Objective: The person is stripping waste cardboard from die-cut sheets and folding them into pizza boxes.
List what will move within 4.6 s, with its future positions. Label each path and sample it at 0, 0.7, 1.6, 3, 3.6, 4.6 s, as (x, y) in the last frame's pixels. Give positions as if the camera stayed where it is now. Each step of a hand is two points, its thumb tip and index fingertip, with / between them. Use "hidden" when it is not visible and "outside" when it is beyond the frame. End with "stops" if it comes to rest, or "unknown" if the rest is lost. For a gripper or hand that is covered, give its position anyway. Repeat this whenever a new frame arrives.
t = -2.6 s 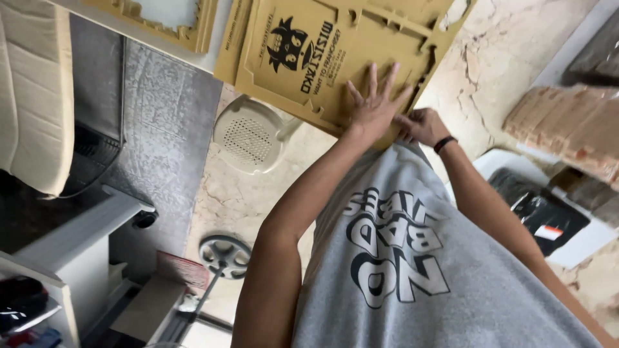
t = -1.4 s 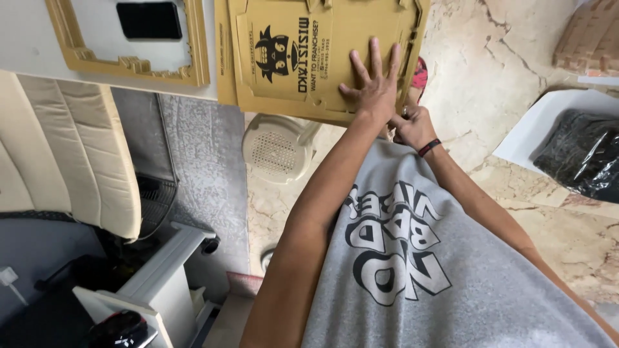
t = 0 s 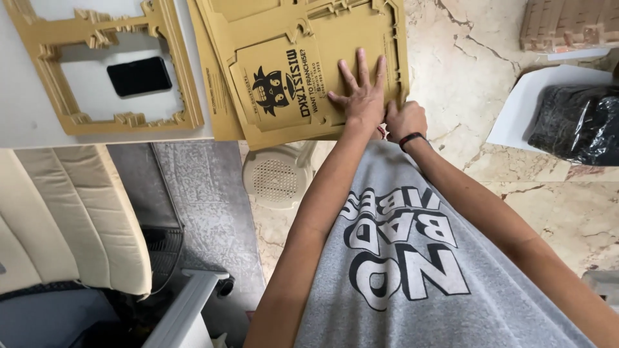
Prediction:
tan cardboard waste frame: (302, 27) (296, 23) (294, 19) (287, 7) (298, 5) outside
left hand: (376, 104)/(382, 57) (364, 106)/(382, 57) (377, 94)/(375, 64) (363, 106)/(348, 124) (369, 108)/(357, 131) outside
right hand: (393, 103)/(396, 122) (387, 106)/(398, 124) (392, 102)/(393, 114) outside outside outside

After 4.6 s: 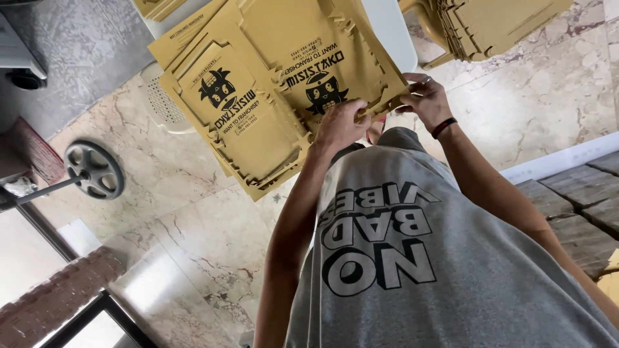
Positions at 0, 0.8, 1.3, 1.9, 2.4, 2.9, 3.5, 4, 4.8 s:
tan cardboard waste frame: (279, 92) (271, 82) (274, 81) (273, 78) (265, 81) (269, 78) (273, 77) (279, 77) (274, 81)
left hand: (371, 119)/(369, 110) (380, 117)/(372, 106) (220, 140)/(198, 109) (213, 125)/(204, 116) (208, 142)/(203, 119) (213, 150)/(211, 123) (224, 141)/(213, 124) (226, 141)/(214, 126) (208, 145)/(205, 122)
right hand: (399, 97)/(402, 76) (385, 81)/(395, 67) (382, 55)/(388, 43) (381, 51)/(390, 45) (358, 38)/(334, 4) (362, 30)/(343, 9) (359, 24)/(340, 10) (362, 25)/(352, 12) (379, 3)/outside

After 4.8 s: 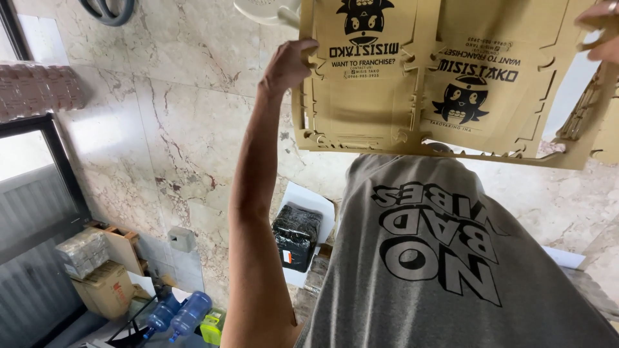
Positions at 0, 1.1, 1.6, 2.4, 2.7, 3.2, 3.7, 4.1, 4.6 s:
tan cardboard waste frame: (424, 56) (433, 53) (436, 52) (428, 67) (431, 66) (430, 65) (431, 63) (432, 52) (436, 49)
left hand: (307, 72)/(320, 44) (293, 58)/(313, 26) (328, 67)/(337, 45) (370, 133)/(376, 129) (358, 137)/(364, 141) (360, 138)/(363, 143) (363, 141)/(364, 145) (337, 76)/(337, 55) (321, 63)/(341, 41)
right hand: (587, 57)/(577, 19) (606, 32)/outside (571, 69)/(569, 39) (569, 70)/(567, 42) (571, 72)/(565, 43) (578, 69)/(564, 45) (579, 70)/(564, 43) (562, 71)/(564, 40) (571, 68)/(565, 39)

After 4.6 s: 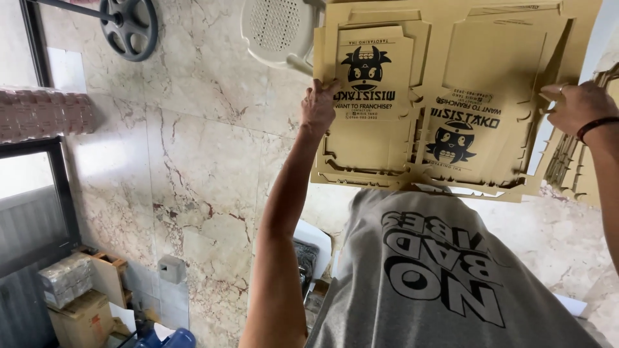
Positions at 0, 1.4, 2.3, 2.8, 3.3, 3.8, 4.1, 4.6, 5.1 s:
tan cardboard waste frame: (430, 92) (435, 103) outside outside outside outside stops
left hand: (325, 100)/(344, 81) (318, 97)/(328, 84) outside outside outside (300, 63)/(281, 35) (321, 159)/(305, 152) (314, 168)/(314, 167) (309, 142)/(308, 140)
right hand: (552, 113)/(545, 88) (568, 105)/(567, 89) outside outside outside unknown

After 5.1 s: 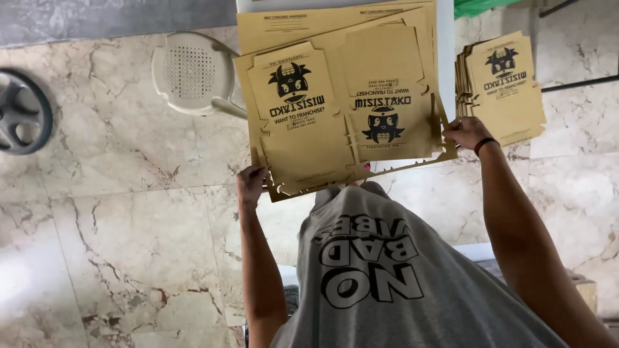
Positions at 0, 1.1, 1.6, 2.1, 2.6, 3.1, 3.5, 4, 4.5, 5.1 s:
tan cardboard waste frame: (343, 106) (343, 98) (344, 76) (353, 53) (349, 77) outside outside outside outside outside
left hand: (268, 167)/(265, 166) (260, 126)/(260, 126) (248, 100)/(250, 104) (209, 89)/(209, 86) (252, 83)/(254, 81) outside outside outside outside outside
right hand: (443, 131)/(450, 128) (437, 78)/(439, 87) (455, 53)/(459, 71) (528, 47)/(524, 67) (467, 55)/(470, 58) outside outside outside outside outside

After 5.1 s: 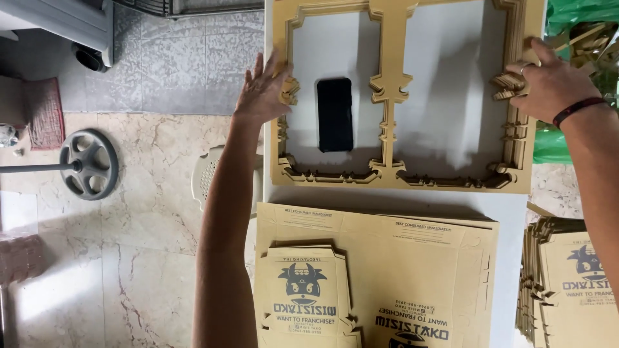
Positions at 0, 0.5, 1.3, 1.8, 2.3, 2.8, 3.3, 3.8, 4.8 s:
tan cardboard waste frame: (392, 85) (389, 90) (385, 105) (385, 112) (386, 115) (390, 89) (391, 89) (392, 86) (387, 88)
left hand: (288, 111)/(291, 66) (327, 196)/(328, 174) (318, 179)/(322, 178) (315, 182)/(322, 180) (318, 182)/(321, 183) (312, 184)/(314, 183) (287, 118)/(282, 101) (284, 103)/(289, 80) (276, 89)/(278, 67)
right hand: (512, 103)/(513, 65) (417, 197)/(423, 174) (415, 187)/(423, 190) (418, 186)/(419, 182) (416, 185)/(421, 175) (416, 185)/(426, 184) (418, 184)/(428, 188) (420, 185)/(432, 190) (421, 183)/(433, 194)

